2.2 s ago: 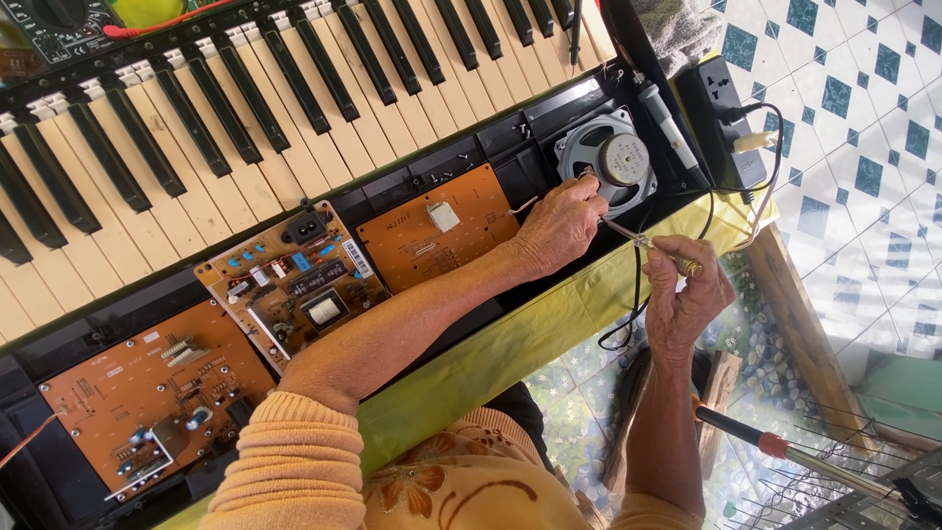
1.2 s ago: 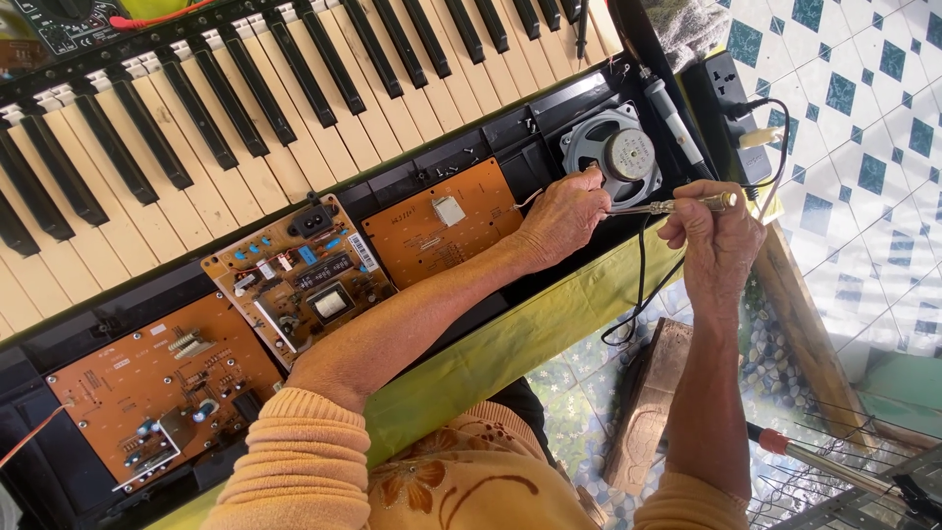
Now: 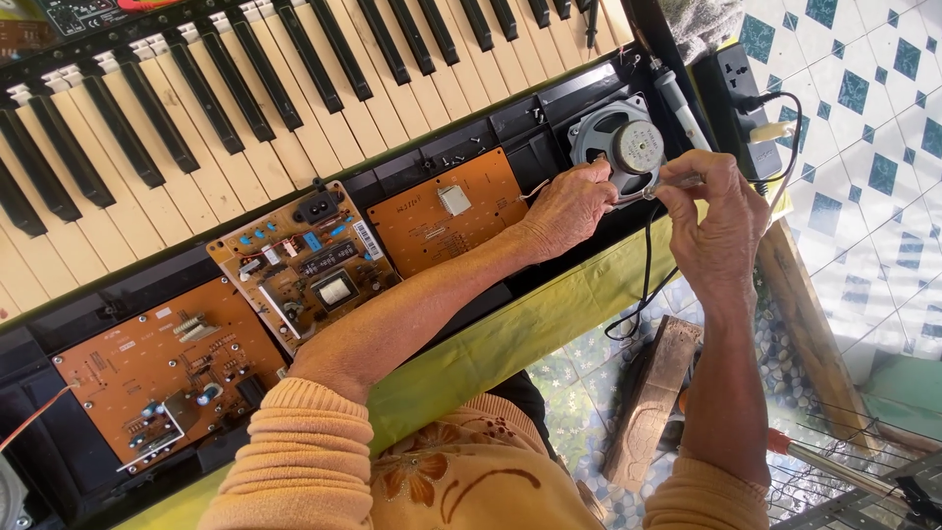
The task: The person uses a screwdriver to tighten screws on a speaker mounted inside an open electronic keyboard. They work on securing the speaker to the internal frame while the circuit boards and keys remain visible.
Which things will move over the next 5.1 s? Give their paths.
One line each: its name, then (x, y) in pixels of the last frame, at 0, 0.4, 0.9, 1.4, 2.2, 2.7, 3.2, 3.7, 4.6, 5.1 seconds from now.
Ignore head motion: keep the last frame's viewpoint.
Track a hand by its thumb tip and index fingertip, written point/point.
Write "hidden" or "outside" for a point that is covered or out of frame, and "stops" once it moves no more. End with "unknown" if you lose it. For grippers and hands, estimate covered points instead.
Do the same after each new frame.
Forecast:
clear-handled tester screwdriver: (659, 190) (654, 188) (655, 183) (662, 181) (670, 172) (677, 181) (683, 194) (663, 189) (663, 192) (657, 201)
left hand: (622, 204)/(610, 202) (604, 196)/(599, 214) (595, 200)/(588, 218) (637, 216)/(615, 194) (664, 190)/(652, 187) (663, 200)/(658, 198) (664, 199)/(639, 207) (655, 196)/(648, 208) (648, 202)/(650, 197) (650, 208)/(637, 221)
right hand: (656, 176)/(675, 166) (658, 185)/(664, 163) (647, 159)/(681, 154) (656, 162)/(693, 159) (663, 165)/(696, 169) (663, 159)/(696, 166) (654, 167)/(678, 171) (672, 188)/(669, 151) (669, 192)/(666, 180) (670, 200)/(661, 186)

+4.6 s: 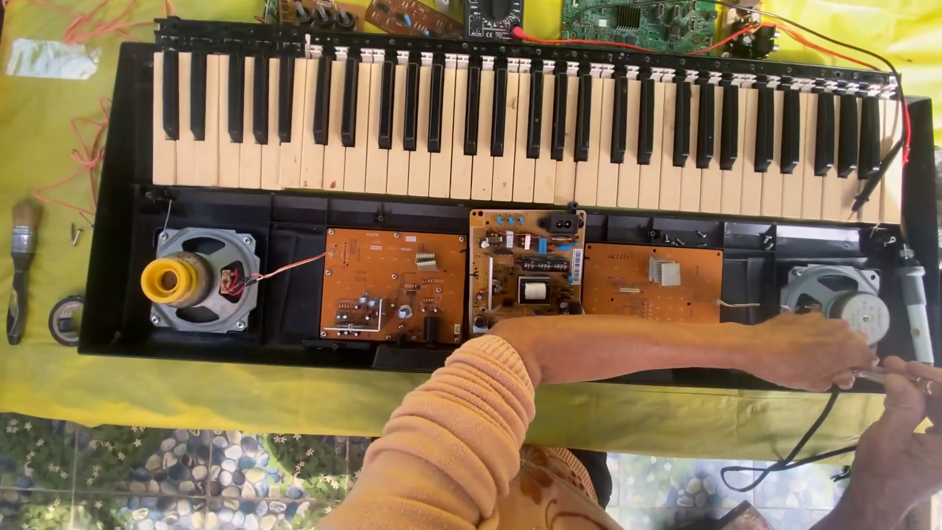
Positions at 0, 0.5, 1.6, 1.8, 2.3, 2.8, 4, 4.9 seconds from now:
clear-handled tester screwdriver: (890, 377) (890, 381) (904, 301) (904, 303) (906, 295) (902, 299) (920, 293) (913, 286)
left hand: (849, 379)/(852, 376) (865, 384)/(842, 388) (811, 294)/(815, 287) (811, 297)/(812, 287) (799, 282)/(814, 291) (788, 278)/(812, 280) (874, 296)/(867, 297) (878, 315)/(867, 295)
right hand: (898, 381)/(902, 368) (906, 387)/(904, 369) outside/(936, 302) (941, 299)/(932, 306) (939, 286)/outside (933, 292)/(932, 292) (939, 281)/(940, 280) (933, 263)/outside

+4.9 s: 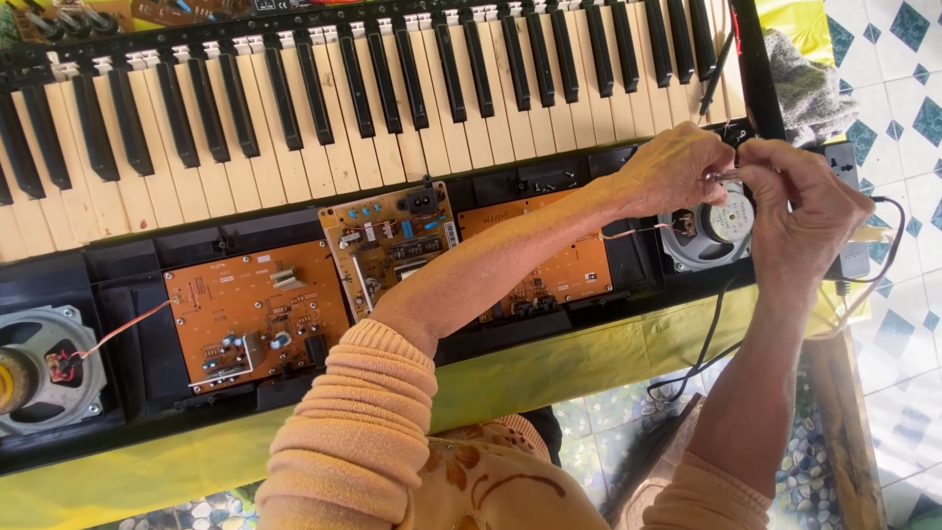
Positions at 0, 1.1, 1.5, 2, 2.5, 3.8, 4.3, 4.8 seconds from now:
clear-handled tester screwdriver: (732, 174) (753, 182) (742, 176) (734, 192) (724, 192) (806, 235) (764, 251) (767, 241)
left hand: (725, 204)/(712, 187) (712, 187)/(694, 189) (677, 129)/(661, 147) (659, 160)/(654, 165) (654, 158)/(640, 163) (718, 222)/(716, 226) (690, 251)/(685, 252) (690, 251)/(685, 260)
right hand: (743, 147)/(748, 144) (748, 178)/(757, 166) (756, 154)/(769, 161) (759, 178)/(767, 189) (722, 174)/(738, 189) (777, 235)/(783, 232) (754, 254)/(758, 248) (751, 248)/(755, 242)

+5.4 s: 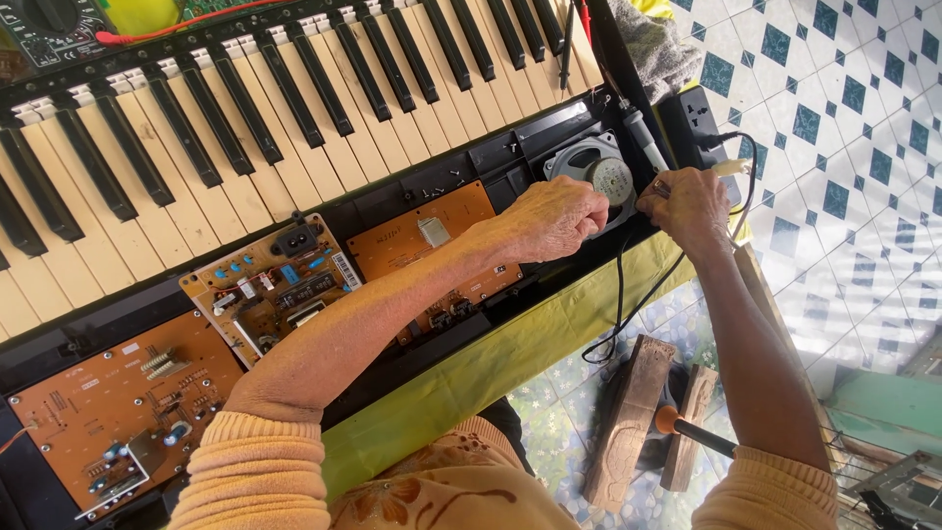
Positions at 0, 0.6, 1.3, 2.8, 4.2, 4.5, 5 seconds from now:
clear-handled tester screwdriver: (652, 194) (655, 193) (695, 214) (702, 203) (707, 196) (727, 208) (713, 192)
left hand: (590, 222)/(589, 236) (595, 228)/(591, 233) (646, 193)/(631, 206) (633, 202)/(625, 212) (663, 215)/(677, 197) (672, 221)/(677, 227) (656, 198)/(653, 204)
right hand: (642, 202)/(646, 201) (639, 203)/(638, 200) (717, 206)/(703, 203) (720, 183)/(711, 202) (714, 184)/(704, 172) (735, 187)/(746, 198) (716, 177)/(734, 178)

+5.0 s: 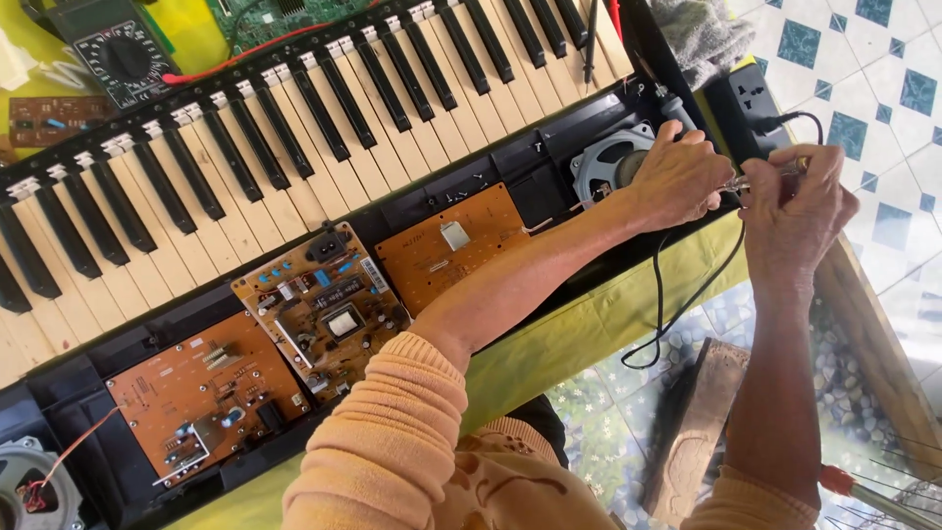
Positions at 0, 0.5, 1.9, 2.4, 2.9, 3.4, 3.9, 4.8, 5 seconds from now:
clear-handled tester screwdriver: (757, 178) (747, 183) (751, 190) (730, 217) (751, 196) (545, 138) (523, 158) (584, 125) (618, 53)
left hand: (699, 187)/(693, 193) (701, 192)/(691, 200) (688, 186)/(687, 199) (576, 117)/(555, 119) (561, 130)/(558, 127) (498, 172)/(488, 181) (453, 234)/(441, 223) (583, 117)/(591, 98) (621, 110)/(630, 86)
right hand: (759, 161)/(781, 160) (759, 174)/(776, 186) (753, 176)/(758, 179) (738, 229)/(754, 219) (762, 186)/(781, 179) (549, 159)/(553, 139) (549, 145)/(550, 138) (567, 124)/(574, 102) (629, 80)/(640, 92)

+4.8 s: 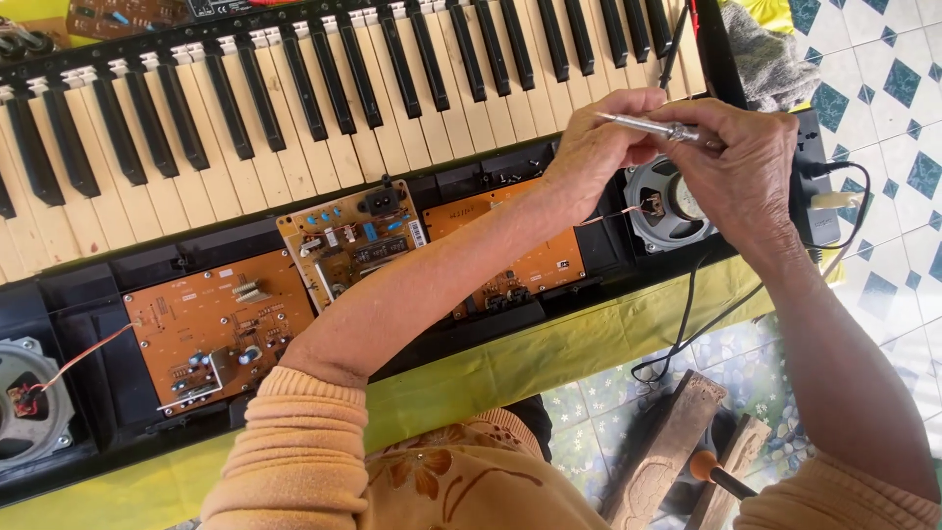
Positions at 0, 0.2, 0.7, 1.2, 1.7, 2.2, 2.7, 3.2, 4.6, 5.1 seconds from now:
clear-handled tester screwdriver: (662, 130) (714, 66) (700, 97) (716, 70) (623, 11) (515, 54) (499, 67) (496, 75) (532, 96) (527, 97)
left hand: (656, 124)/(666, 107) (699, 123)/(711, 101) (664, 55)/(665, 76) (718, 86)/(729, 40) outside (522, 25)/(553, 47) (503, 40)/(537, 63) (499, 38)/(536, 65) (539, 57)/(572, 93) (534, 60)/(566, 95)
right hand: (645, 126)/(658, 106) (722, 93)/(724, 108) (662, 111)/(677, 109) (693, 92)/(705, 99) (725, 138)/(718, 136) (700, 136)/(691, 128) (698, 139)/(698, 137) (700, 150)/(704, 145) (703, 130)/(701, 135) (705, 146)/(702, 147)

